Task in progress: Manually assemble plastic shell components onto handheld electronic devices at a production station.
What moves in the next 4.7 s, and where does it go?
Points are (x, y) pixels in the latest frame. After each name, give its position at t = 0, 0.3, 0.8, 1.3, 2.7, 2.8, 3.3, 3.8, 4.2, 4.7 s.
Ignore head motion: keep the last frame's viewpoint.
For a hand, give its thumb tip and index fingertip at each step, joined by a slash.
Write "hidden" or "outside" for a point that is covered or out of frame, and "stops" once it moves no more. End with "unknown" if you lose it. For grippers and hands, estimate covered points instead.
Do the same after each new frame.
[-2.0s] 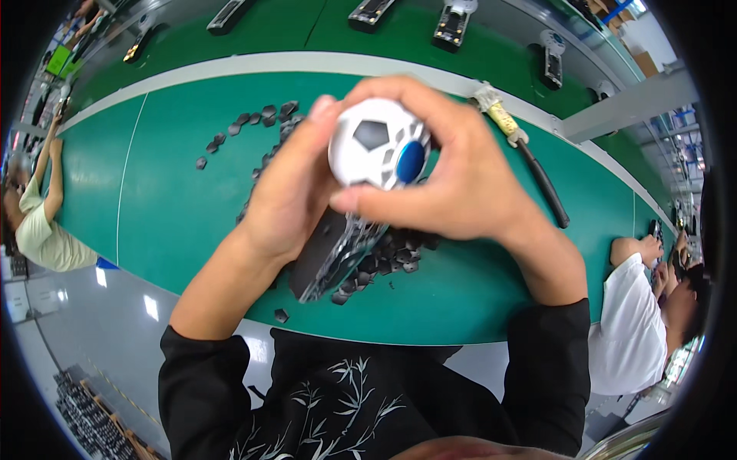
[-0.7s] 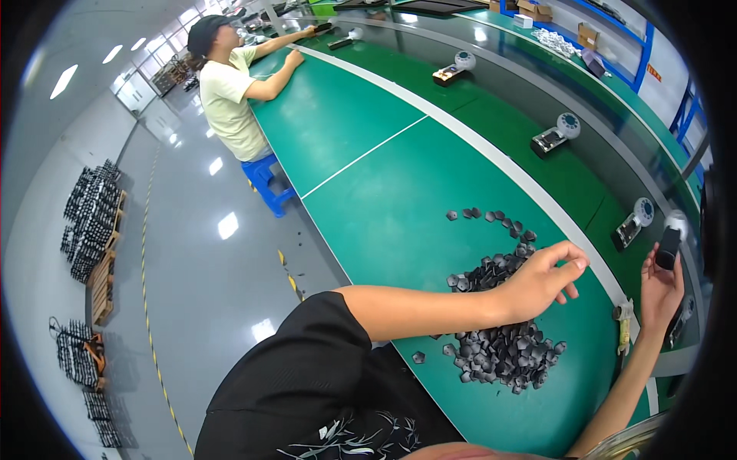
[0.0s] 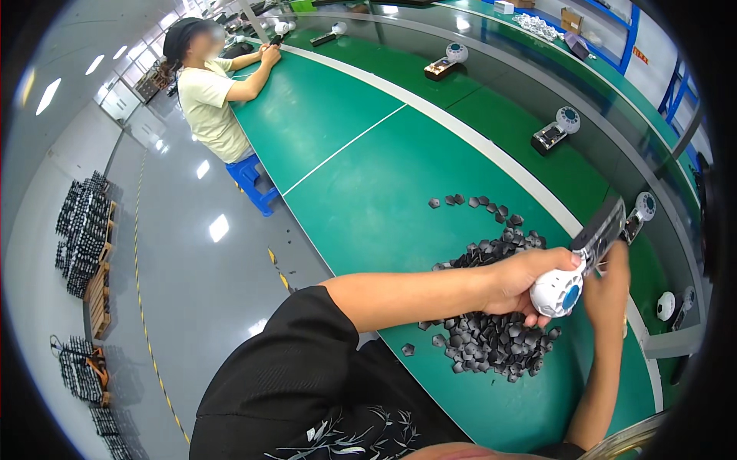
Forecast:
handheld device with white ball head: (584, 255) (578, 236) (576, 230) (551, 212) (559, 227) (558, 228) (519, 170) (528, 180) (533, 187) (543, 212)
black pentagon shell piece: hidden hidden hidden (573, 262) hidden hidden (518, 191) hidden hidden hidden
left hand: (571, 262)/(570, 289) (571, 261)/(579, 271) (548, 211)/(576, 259) (537, 199)/(560, 231) (534, 220)/(549, 232) (533, 222)/(545, 235) (516, 162)/(529, 184) (533, 188)/(536, 193) (539, 192)/(543, 201) (545, 217)/(549, 207)
right hand: (585, 273)/(592, 244) (527, 307)/(527, 282) (522, 304)/(520, 297) (571, 272)/(573, 261) (522, 258)/(519, 237) (520, 257)/(518, 235) (533, 266)/(537, 255) (516, 270)/(513, 262) (550, 244)/(550, 237) (530, 253)/(541, 229)

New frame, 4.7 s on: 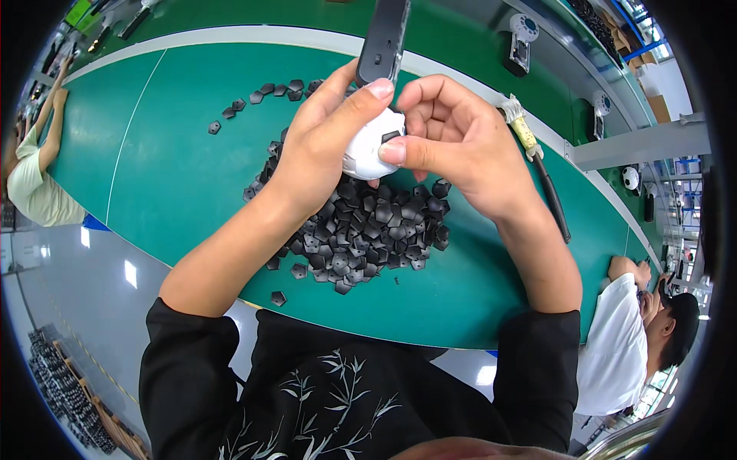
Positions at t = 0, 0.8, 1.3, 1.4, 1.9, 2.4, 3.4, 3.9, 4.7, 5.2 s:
handheld device with white ball head: (380, 86) (386, 89) (364, 81) (368, 84) (368, 91) (385, 119) (395, 135) (397, 130) (408, 150) (402, 144)
black pentagon shell piece: (391, 138) hidden hidden hidden (364, 76) (396, 102) (420, 114) (426, 110) (441, 137) (434, 135)
black pentagon shell piece: hidden hidden hidden hidden hidden (392, 149) (398, 159) (408, 165) (425, 175) hidden
left hand: (386, 94)/(389, 71) (395, 123)/(402, 71) (360, 73)/(365, 40) (366, 77)/(379, 54) (351, 64)/(383, 58) (378, 78)/(402, 83) (400, 113)/(422, 78) (420, 143)/(429, 87) (425, 145)/(444, 95) (421, 173)/(443, 100)
right hand: (387, 155)/(389, 109) (413, 158)/(412, 122) (389, 172)/(382, 161) (387, 174)/(378, 163) (413, 170)/(400, 163) (399, 166)/(388, 140) (401, 180)/(391, 113) (405, 179)/(392, 107) (415, 202)/(405, 129) (409, 210)/(404, 137)

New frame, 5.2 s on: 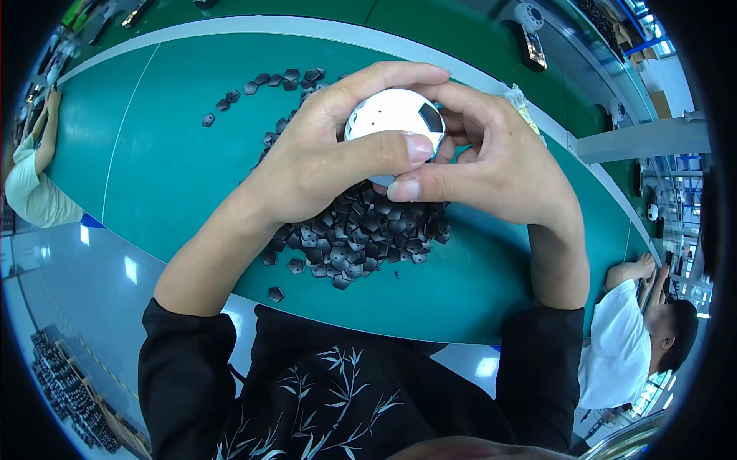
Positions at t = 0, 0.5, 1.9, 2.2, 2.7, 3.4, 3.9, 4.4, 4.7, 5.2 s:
handheld device with white ball head: (394, 127) (392, 125) (394, 116) (396, 116) (394, 121) (271, 95) (333, 142) (343, 164) (355, 175) (364, 177)
black pentagon shell piece: hidden hidden hidden hidden hidden hidden hidden (432, 100) (412, 99) (385, 103)
left hand: (415, 155)/(439, 79) (412, 154)/(436, 80) (416, 120)/(434, 79) (428, 119)/(431, 81) (447, 205)/(430, 70) (216, 88)/outside (292, 16)/(389, 43) (336, 38)/(384, 79) (351, 60)/(384, 83) (351, 65)/(375, 75)
right hand: (403, 200)/(397, 120) (397, 197)/(393, 123) (402, 183)/(394, 107) (401, 179)/(388, 97) (392, 169)/(382, 83) (402, 117)/(387, 94) (375, 151)/(366, 135) (449, 88)/(403, 67) (428, 91)/(395, 84) (395, 105)/(383, 111)

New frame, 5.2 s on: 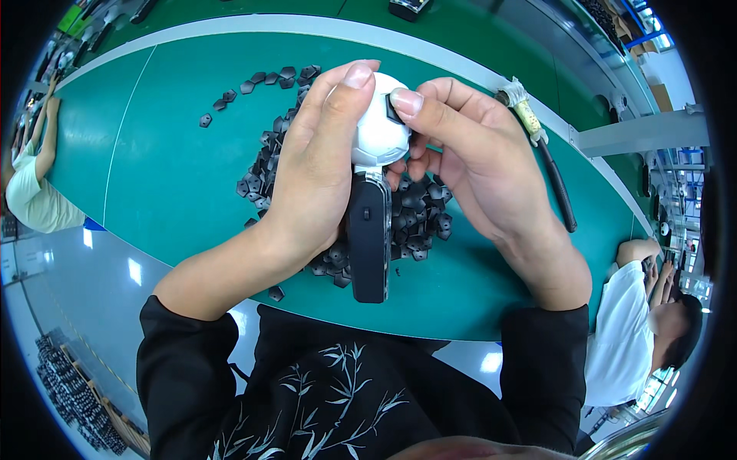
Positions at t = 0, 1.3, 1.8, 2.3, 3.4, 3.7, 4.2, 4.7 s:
handheld device with white ball head: (373, 184) (345, 167) (319, 174) (332, 210) (361, 188) (364, 186) (359, 201) (366, 182)
black pentagon shell piece: (394, 108) (372, 54) (364, 63) hidden (405, 96) (423, 106) (394, 129) (397, 107)
black pentagon shell piece: hidden hidden hidden (400, 127) hidden hidden (320, 162) (344, 159)
left hand: (357, 69)/(381, 76) (362, 45)/(395, 47) (341, 33)/(393, 97) (366, 68)/(402, 122) (414, 105)/(412, 108) (426, 120)/(417, 81) (298, 96)/(422, 93) (248, 88)/(389, 62)
right hand: (404, 110)/(391, 116) (421, 143)/(418, 137) (425, 144)/(418, 142) (399, 155)/(393, 125) (378, 169)/(370, 88) (383, 166)/(387, 67) (382, 212)/(407, 49) (346, 244)/(395, 71)

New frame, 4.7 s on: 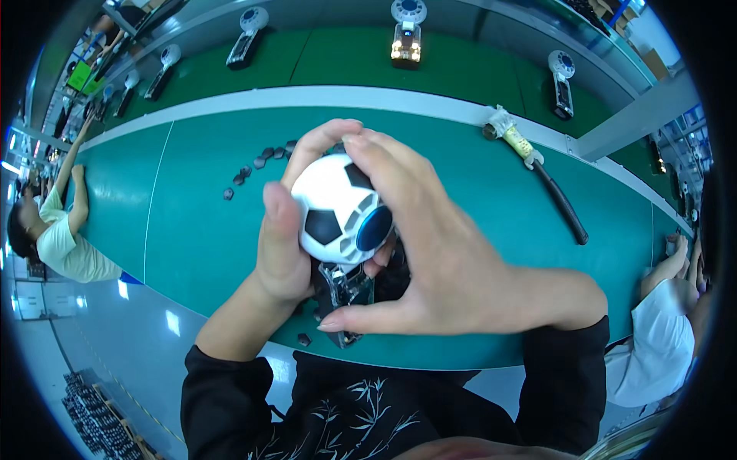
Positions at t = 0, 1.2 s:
handheld device with white ball head: (342, 242) (540, 70)
left hand: (241, 183)/(355, 135) (305, 171)/(319, 147)
right hand: (342, 292)/(348, 149) (499, 80)/(503, 79)

